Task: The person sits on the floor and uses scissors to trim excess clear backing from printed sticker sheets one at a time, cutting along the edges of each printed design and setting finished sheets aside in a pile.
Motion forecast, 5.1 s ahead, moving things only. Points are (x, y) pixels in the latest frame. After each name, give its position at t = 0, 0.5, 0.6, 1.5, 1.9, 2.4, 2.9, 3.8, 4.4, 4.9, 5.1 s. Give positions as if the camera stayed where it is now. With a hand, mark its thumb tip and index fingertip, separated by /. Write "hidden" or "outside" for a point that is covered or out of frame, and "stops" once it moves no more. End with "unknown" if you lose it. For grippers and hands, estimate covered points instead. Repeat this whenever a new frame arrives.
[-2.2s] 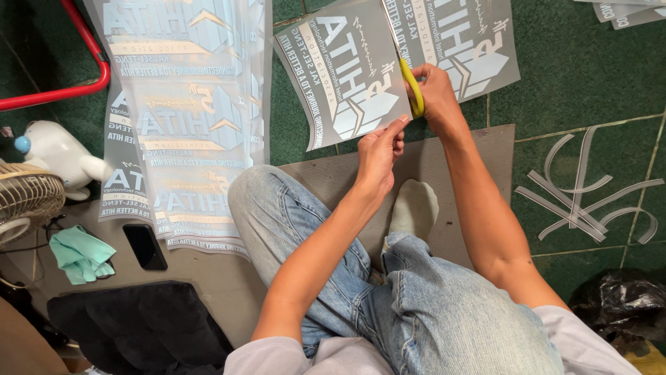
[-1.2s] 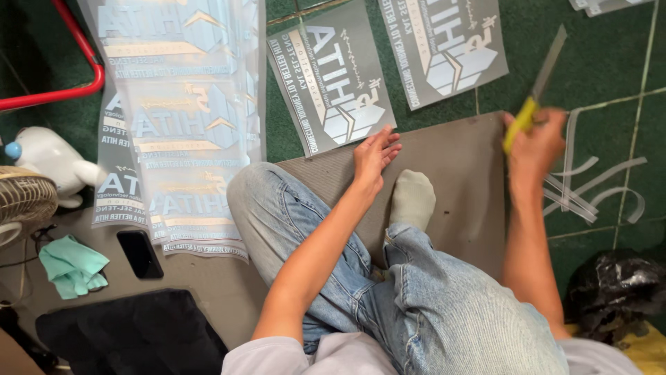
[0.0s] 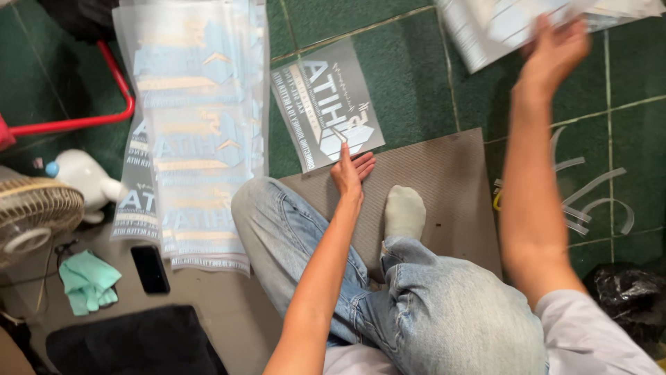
yellow-handled scissors: (498, 194) (498, 194) (498, 194) (527, 196) (529, 184) (505, 157) (420, 125) (416, 122) stops
single-logo HITA sticker sheet: (328, 106) (328, 110) (328, 111) (374, 97) (361, 81) (346, 63) (350, 67) (358, 73) stops
single-logo HITA sticker sheet: (505, 21) (552, 26) (552, 26) hidden hidden hidden hidden hidden hidden hidden hidden
left hand: (342, 138)/(359, 145) (345, 144)/(362, 150) (346, 144)/(361, 149) (326, 89)/(321, 88) unknown

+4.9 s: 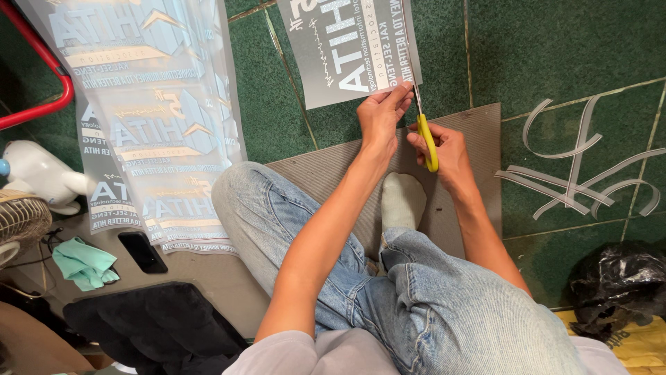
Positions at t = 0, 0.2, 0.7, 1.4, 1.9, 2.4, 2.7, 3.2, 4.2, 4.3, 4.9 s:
yellow-handled scissors: (423, 119) (422, 117) (422, 115) (423, 112) (420, 105) (422, 97) (422, 95) (425, 93) (428, 85) (428, 84) (429, 79)
single-logo HITA sticker sheet: (349, 40) (351, 40) (354, 44) (357, 50) (352, 47) (350, 49) (351, 50) (356, 55) (359, 59) stops
left hand: (405, 85)/(406, 82) (408, 87)/(408, 85) (409, 93)/(411, 91) (412, 98)/(414, 96) (408, 95)/(409, 94) (410, 98)/(412, 98) (411, 101)/(414, 101) (413, 108)/(417, 107) (419, 117)/(421, 113) stops
right hand: (409, 136)/(408, 130) (409, 133)/(410, 127) (409, 129)/(408, 124) (408, 126)/(406, 122) (405, 119)/(405, 117) (407, 109)/(407, 115) (409, 109)/(408, 113) (412, 102)/(407, 102) (415, 101)/(412, 95) (415, 101)/(412, 95) (414, 95)/(413, 89)

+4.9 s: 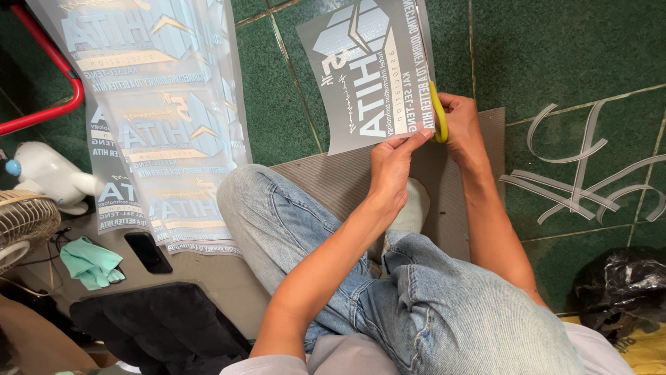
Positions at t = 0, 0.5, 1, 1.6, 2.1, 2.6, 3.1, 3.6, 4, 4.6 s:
yellow-handled scissors: (435, 92) (436, 89) (435, 87) (435, 78) (439, 66) (440, 64) (448, 60) (499, 182) (483, 190) (491, 184)
single-logo HITA sticker sheet: (368, 75) (369, 79) (369, 77) (370, 74) (374, 70) (375, 73) (369, 75) (359, 72) (349, 79) (348, 83)
left hand: (426, 135)/(427, 128) (426, 139)/(428, 134) (425, 139)/(428, 133) (427, 137)/(429, 132) (431, 137)/(434, 132) (431, 144)/(434, 138) (423, 140)/(424, 133) (385, 124)/(397, 129) (356, 131)/(369, 131) (350, 130)/(365, 130)
right hand: (420, 107)/(419, 101) (424, 101)/(421, 98) (424, 98)/(421, 95) (420, 91)/(419, 87) (425, 78)/(422, 80) (424, 78)/(422, 77) (431, 78)/(436, 75) (488, 192)/(505, 189) (467, 197)/(472, 190) (455, 132)/(449, 119)

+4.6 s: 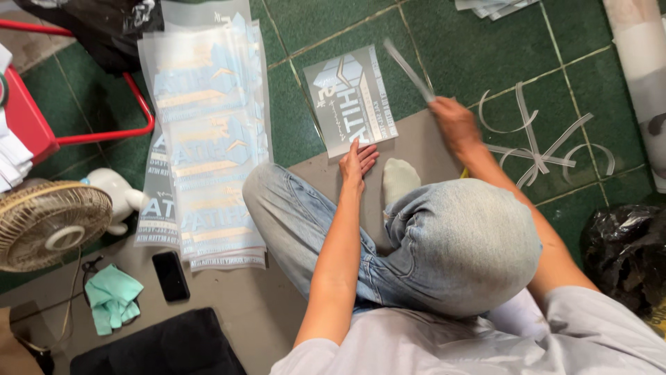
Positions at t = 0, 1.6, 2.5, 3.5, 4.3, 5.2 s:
yellow-handled scissors: (465, 173) (465, 173) (465, 173) (465, 173) (465, 173) (487, 156)
long multi-logo HITA sticker sheet: (211, 144) (211, 144) (211, 144) (221, 130) (223, 127) (315, 82)
right hand: (435, 108)/(427, 99) (482, 143)/(499, 126) (489, 148)/(508, 130) (492, 157)/(508, 141) (487, 168)/(502, 150) (481, 190)/(492, 172)

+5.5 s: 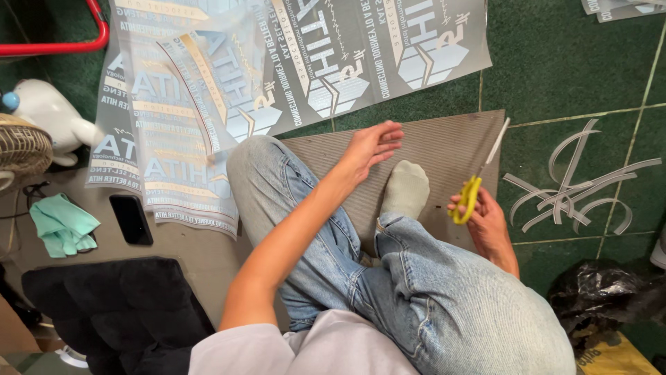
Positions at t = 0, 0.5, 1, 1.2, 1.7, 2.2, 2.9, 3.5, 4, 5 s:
yellow-handled scissors: (477, 181) (421, 157) (396, 145) (393, 142) (394, 139) (395, 137) (394, 123) (392, 100) (395, 82) (398, 39)
left hand: (390, 123)/(398, 126) (368, 105)/(378, 110) (376, 92)/(383, 94) (378, 95)/(384, 96) (378, 95)/(384, 97) (379, 95)/(385, 97) (383, 97)/(389, 99) (383, 94)/(387, 99) (388, 97)/(387, 109) (395, 105)/(399, 111)
right hand: (461, 208)/(464, 186) (425, 168)/(411, 167) (396, 162)/(392, 152) (392, 160)/(391, 150) (391, 156)/(391, 147) (391, 154)/(392, 146) (391, 142)/(402, 135) (389, 121)/(400, 117) (395, 100)/(402, 97) (396, 53)/(403, 51)

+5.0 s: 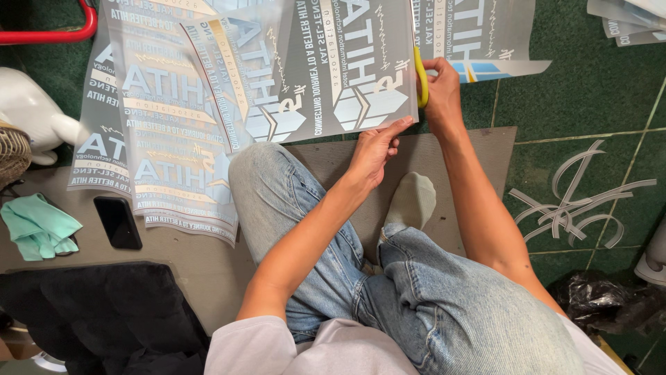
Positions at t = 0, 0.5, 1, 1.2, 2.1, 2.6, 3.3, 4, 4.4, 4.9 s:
yellow-handled scissors: (417, 57) (418, 39) (490, 195) (482, 208) (478, 208) (478, 208) (481, 206) (486, 205) (494, 204) (415, 172)
long multi-logo HITA sticker sheet: (352, 65) (348, 65) (287, 72) (284, 75) (279, 69) (299, 72) (366, 42) (373, 45) (381, 47) (386, 52)
single-logo HITA sticker sheet: (477, 33) (477, 33) (477, 33) (477, 33) (515, 33) hidden hidden hidden hidden hidden
left hand: (407, 122)/(410, 127) (406, 117)/(406, 124) (387, 110)/(391, 115) (355, 107)/(367, 113) (318, 113)/(331, 113) (340, 120)/(349, 120) (367, 98)/(376, 101) (373, 98)/(376, 100) (379, 99)/(383, 99) (387, 101)/(387, 99)
right hand: (410, 69)/(417, 65) (407, 53)/(420, 47) (472, 199)/(494, 204) (468, 214)/(476, 212) (597, 27)/(593, 30) outside (455, 221)/(482, 205) (455, 217)/(483, 209) (469, 222)/(478, 207) (407, 182)/(399, 176)

